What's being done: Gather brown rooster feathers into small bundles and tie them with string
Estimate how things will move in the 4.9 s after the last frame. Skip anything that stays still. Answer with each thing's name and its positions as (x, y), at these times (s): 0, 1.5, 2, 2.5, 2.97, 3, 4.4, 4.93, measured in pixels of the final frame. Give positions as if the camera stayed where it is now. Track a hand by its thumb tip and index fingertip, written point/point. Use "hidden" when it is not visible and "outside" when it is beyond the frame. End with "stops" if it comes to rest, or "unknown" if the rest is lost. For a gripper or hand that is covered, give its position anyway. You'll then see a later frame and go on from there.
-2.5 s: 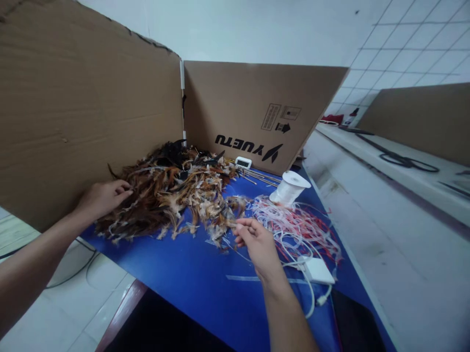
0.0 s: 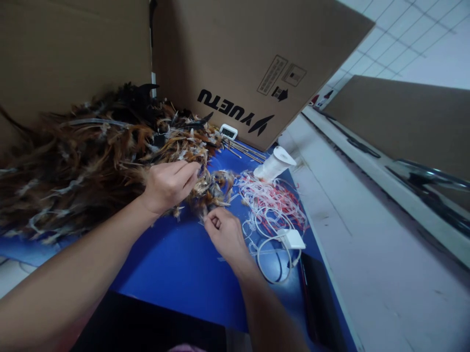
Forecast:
small bundle of brown rooster feathers: (201, 174) (219, 195) (217, 189) (216, 180) (215, 179) (215, 179) (230, 201) (228, 200)
left hand: (193, 173)/(197, 170) (221, 193)/(215, 200) (217, 188)/(213, 188) (216, 186)/(212, 180) (214, 183)/(212, 182) (215, 183)/(212, 183) (230, 208)/(222, 211) (229, 206)/(220, 208)
right hand: (209, 217)/(208, 225) (213, 216)/(216, 210) (228, 209)/(226, 208) (225, 209)/(219, 204) (232, 207)/(225, 207) (234, 206)/(227, 206) (235, 206)/(243, 201) (231, 208)/(240, 201)

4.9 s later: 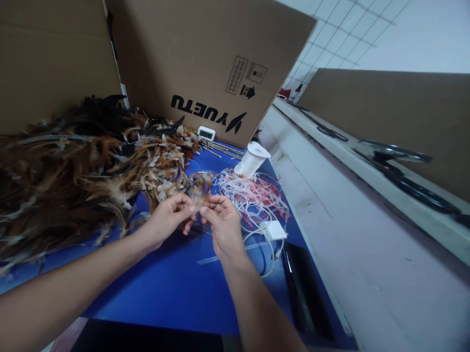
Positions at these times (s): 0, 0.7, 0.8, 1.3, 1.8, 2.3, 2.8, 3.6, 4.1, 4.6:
right hand: (201, 209)/(212, 201) (200, 207)/(211, 198) (197, 206)/(204, 203) (198, 207)/(199, 205) (199, 209)/(202, 206) (202, 209)/(210, 198) (202, 210)/(211, 198) (206, 208)/(207, 200) (204, 206)/(206, 205) (200, 209)/(202, 207)

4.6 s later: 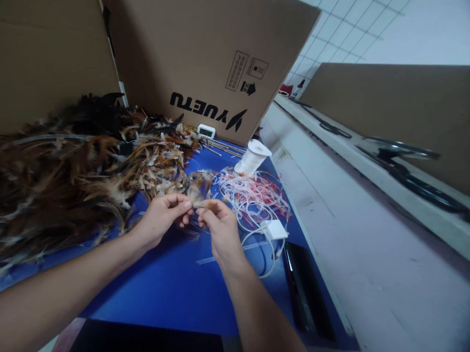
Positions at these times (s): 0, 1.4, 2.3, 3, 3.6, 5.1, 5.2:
small bundle of brown rooster feathers: (198, 200) (201, 201) (200, 201) (171, 167) (165, 164) (196, 193) (197, 194)
left hand: (195, 203)/(191, 211) (196, 207)/(193, 213) (194, 209)/(193, 217) (170, 177)/(169, 183) (166, 175)/(165, 179) (187, 198)/(186, 203) (187, 199)/(186, 204)

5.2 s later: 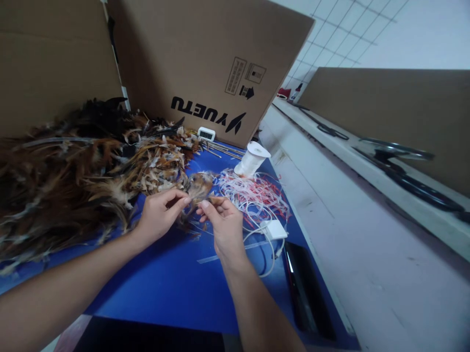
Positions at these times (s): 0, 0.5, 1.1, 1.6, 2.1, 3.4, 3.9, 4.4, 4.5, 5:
small bundle of brown rooster feathers: (198, 194) (200, 197) (202, 199) (201, 198) (185, 182) (178, 176) (191, 189) (191, 194) (191, 193) (187, 185)
left hand: (188, 199)/(188, 204) (190, 202)/(191, 205) (192, 206)/(194, 209) (189, 202)/(190, 206) (178, 187)/(179, 195) (175, 181)/(174, 188) (191, 196)/(186, 201) (192, 203)/(189, 205) (191, 203)/(188, 205) (188, 197)/(184, 201)
right hand: (202, 202)/(206, 201) (200, 202)/(204, 204) (199, 204)/(204, 205) (199, 204)/(201, 207) (206, 203)/(207, 206) (221, 194)/(221, 194) (220, 194)/(220, 193) (228, 191)/(227, 191) (232, 190)/(231, 190) (244, 188)/(244, 189)

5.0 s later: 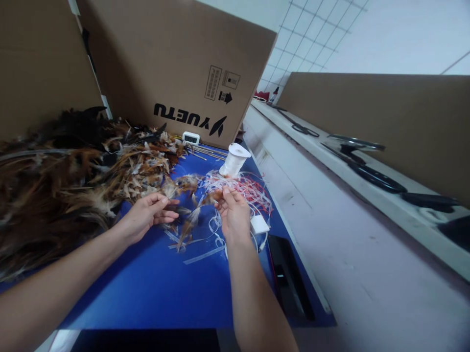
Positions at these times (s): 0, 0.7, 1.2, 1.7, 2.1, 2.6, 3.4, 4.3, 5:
small bundle of brown rooster feathers: (170, 190) (181, 201) (171, 193) (168, 190) (172, 196) (171, 198) (181, 197) (180, 200) (182, 203)
left hand: (172, 201)/(168, 205) (180, 208)/(175, 211) (173, 204)/(166, 203) (168, 202)/(161, 201) (172, 206)/(166, 205) stops
right hand: (223, 187)/(224, 189) (197, 198)/(197, 198) (180, 218)/(177, 202) (181, 214)/(178, 217) (181, 216)/(171, 204) (179, 218)/(170, 208) (187, 202)/(188, 206) (187, 203)/(192, 204) (182, 205)/(188, 207)

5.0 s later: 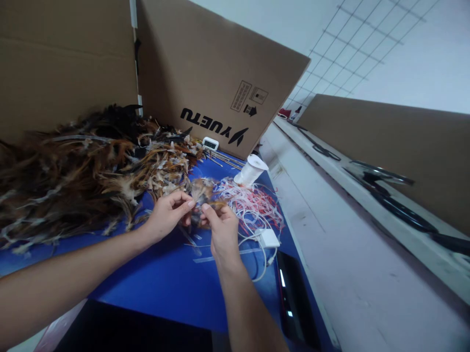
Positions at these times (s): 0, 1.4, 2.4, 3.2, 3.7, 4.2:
small bundle of brown rooster feathers: (203, 201) (202, 200) (203, 198) (205, 200) (200, 199) (198, 193)
left hand: (197, 203)/(194, 208) (195, 202)/(192, 208) (194, 204)/(191, 209) (194, 208)/(193, 212) (189, 201)/(187, 206) (188, 199)/(186, 205)
right hand: (203, 203)/(207, 206) (200, 206)/(202, 207) (200, 204)/(202, 210) (199, 205)/(200, 212) (193, 208)/(197, 211) (206, 205)/(208, 199)

